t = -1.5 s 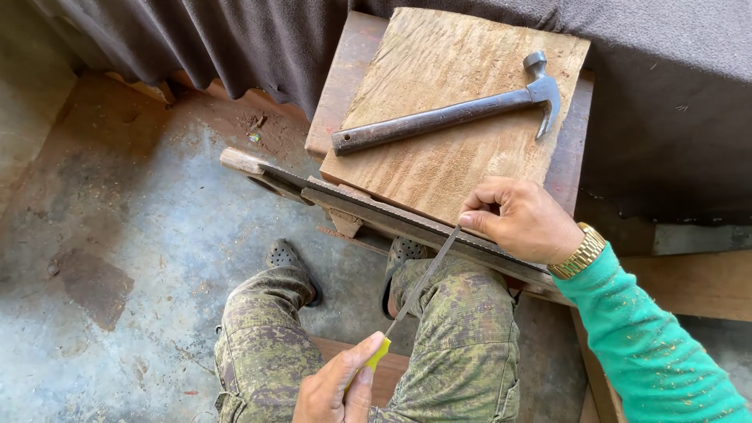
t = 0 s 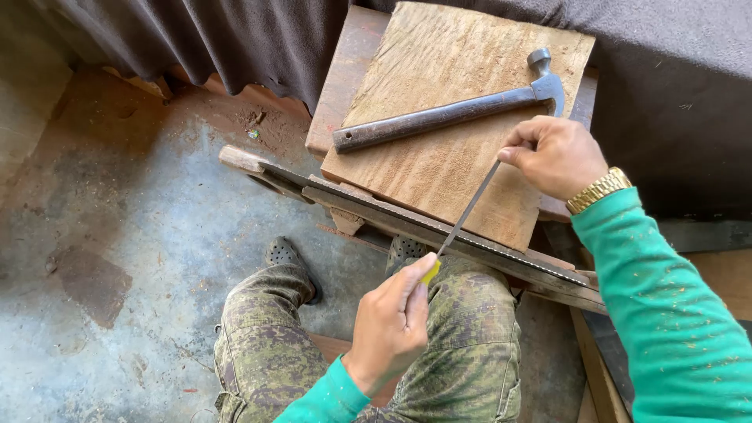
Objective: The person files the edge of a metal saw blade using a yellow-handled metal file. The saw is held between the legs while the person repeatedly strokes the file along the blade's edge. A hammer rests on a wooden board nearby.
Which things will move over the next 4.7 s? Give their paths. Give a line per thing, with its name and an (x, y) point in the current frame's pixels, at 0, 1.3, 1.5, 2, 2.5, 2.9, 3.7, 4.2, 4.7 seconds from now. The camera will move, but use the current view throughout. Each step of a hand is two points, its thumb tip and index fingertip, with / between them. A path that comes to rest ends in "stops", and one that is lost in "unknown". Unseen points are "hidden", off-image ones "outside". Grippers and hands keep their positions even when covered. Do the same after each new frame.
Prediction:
yellow-handled metal file: (457, 228) (411, 296) (446, 244) (409, 294) (436, 246) (408, 294) (404, 296) (443, 229) (402, 286)
left hand: (422, 292)/(432, 258) (373, 370)/(379, 338) (411, 308)/(423, 272) (361, 374)/(372, 339) (401, 307)/(411, 275) (368, 368)/(376, 335) (363, 374)/(371, 339) (405, 296)/(416, 261) (367, 353)/(374, 322)
right hand: (509, 156)/(509, 158) (465, 221)/(466, 221) (498, 171)/(493, 172) (466, 217)/(467, 220) (492, 169)/(480, 172) (465, 218)/(463, 218) (459, 220)/(457, 219) (493, 154)/(499, 156) (455, 213)/(451, 217)

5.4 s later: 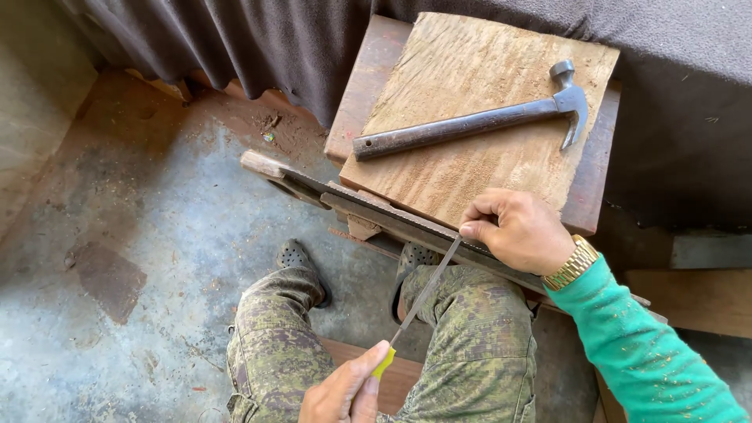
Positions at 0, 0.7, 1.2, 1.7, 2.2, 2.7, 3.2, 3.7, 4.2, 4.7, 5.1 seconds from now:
yellow-handled metal file: (416, 305) (417, 305) (461, 233) (423, 277) (414, 295) (455, 229) (410, 298) (426, 264) (441, 245) (399, 301) (451, 226)
left hand: (373, 385)/(382, 352) (376, 384)/(384, 352) (421, 300)/(433, 265) (383, 347)/(393, 311) (377, 370)/(382, 334) (419, 291)/(429, 259) (368, 370)/(379, 335) (377, 345)/(387, 309) (401, 309)/(413, 274) (355, 379)/(364, 343) (413, 287)/(423, 255)
right hand: (471, 231)/(471, 232) (472, 228)/(471, 230) (511, 157)/(515, 163) (477, 203)/(467, 206) (466, 218)/(466, 220) (506, 156)/(505, 157) (468, 224)/(466, 225) (483, 187)/(481, 189) (496, 176)/(486, 176) (457, 224)/(456, 227) (503, 155)/(502, 158)

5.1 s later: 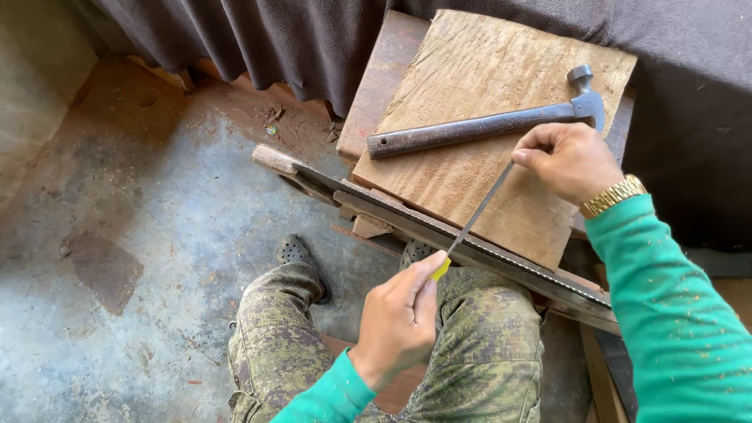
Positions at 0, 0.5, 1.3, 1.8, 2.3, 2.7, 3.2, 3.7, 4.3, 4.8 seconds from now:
yellow-handled metal file: (468, 228) (418, 281) (419, 278) (418, 279) (445, 228) (399, 298) (451, 226) (414, 261) (404, 284) (396, 306)
left hand: (430, 288)/(442, 256) (380, 345)/(391, 314) (378, 346)/(390, 312) (376, 352)/(385, 321) (407, 289)/(418, 255) (356, 369)/(366, 336) (412, 290)/(423, 255) (371, 325)/(383, 292) (358, 368)/(368, 327) (350, 385)/(371, 347)
right hand: (521, 158)/(519, 161) (472, 206)/(464, 210) (476, 208)/(466, 211) (473, 205)/(469, 206) (495, 157)/(492, 160) (458, 221)/(458, 224) (507, 150)/(506, 155) (471, 191)/(461, 190) (463, 208)/(464, 217) (454, 223)/(460, 236)

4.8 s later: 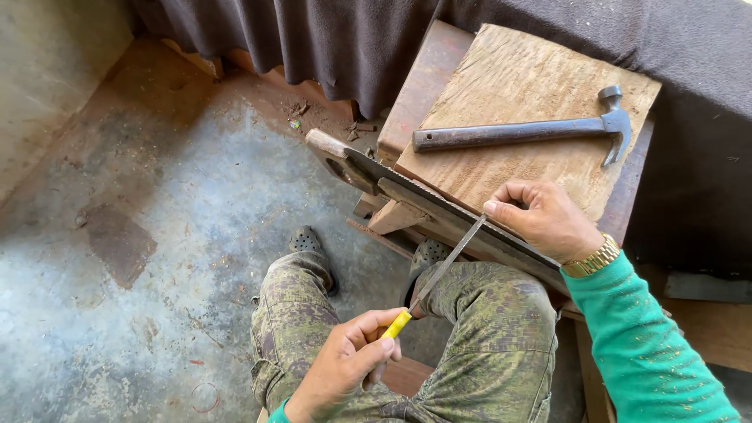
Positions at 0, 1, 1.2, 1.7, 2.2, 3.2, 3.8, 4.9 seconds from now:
yellow-handled metal file: (434, 280) (440, 262) (441, 259) (435, 270) (440, 263) (471, 217) (432, 262) (480, 203)
left hand: (390, 346)/(408, 316) (390, 334)/(401, 299) (395, 328)/(405, 295) (395, 333)/(403, 293) (398, 324)/(410, 292) (436, 267)/(449, 237) (395, 321)/(406, 290) (445, 251)/(457, 222)
right hand: (492, 210)/(496, 223) (504, 193)/(505, 202) (503, 192)/(505, 201) (491, 207)/(490, 210) (493, 203)/(490, 205) (516, 165)/(512, 164) (484, 201)/(482, 205) (532, 145)/(532, 148)

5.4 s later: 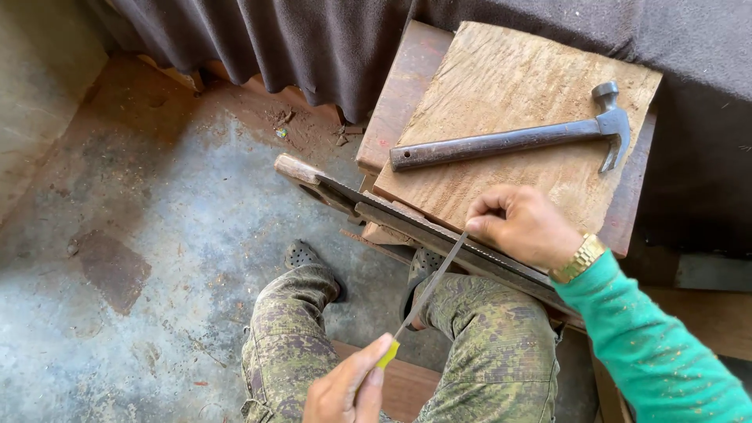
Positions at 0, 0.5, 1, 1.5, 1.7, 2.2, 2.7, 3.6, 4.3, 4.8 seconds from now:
yellow-handled metal file: (419, 302) (426, 290) (453, 245) (407, 314) (443, 257) (409, 309) (450, 253) (421, 285) (434, 259) (432, 247)
left hand: (380, 374)/(387, 342) (382, 363)/(392, 330) (415, 308)/(426, 275) (364, 390)/(372, 354) (406, 323)/(415, 289) (368, 383)/(374, 350) (410, 323)/(420, 288) (376, 358)/(384, 324) (390, 334)/(398, 299) (391, 310)/(399, 278)
right hand: (475, 229)/(471, 229) (487, 212)/(484, 212) (506, 175)/(502, 176) (465, 238)/(464, 243) (495, 189)/(489, 187) (468, 234)/(464, 236) (506, 175)/(506, 180) (481, 208)/(479, 209) (497, 184)/(492, 184) (487, 179)/(479, 180)

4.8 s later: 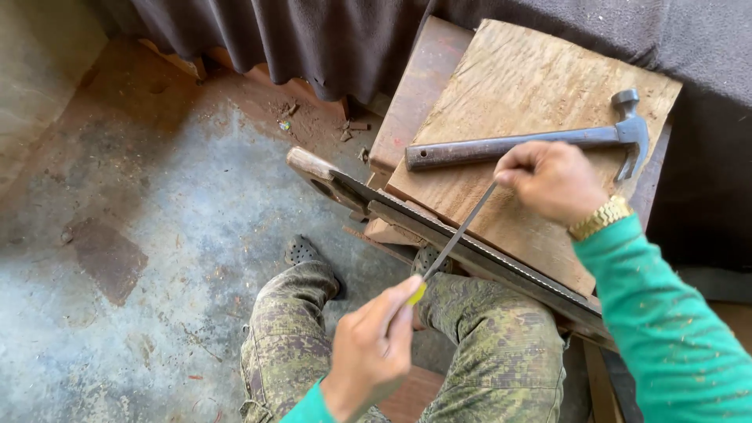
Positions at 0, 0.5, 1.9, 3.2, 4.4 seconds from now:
yellow-handled metal file: (449, 247) (408, 307) (424, 282) (453, 226) (439, 236)
left hand: (407, 311)/(418, 278) (362, 381)/(372, 348) (377, 354)/(387, 322) (412, 284)/(423, 254) (399, 294)/(412, 262)
right hand: (506, 179)/(497, 180) (472, 233)/(469, 236) (484, 204)/(484, 204) (516, 151)/(520, 154) (497, 168)/(492, 171)

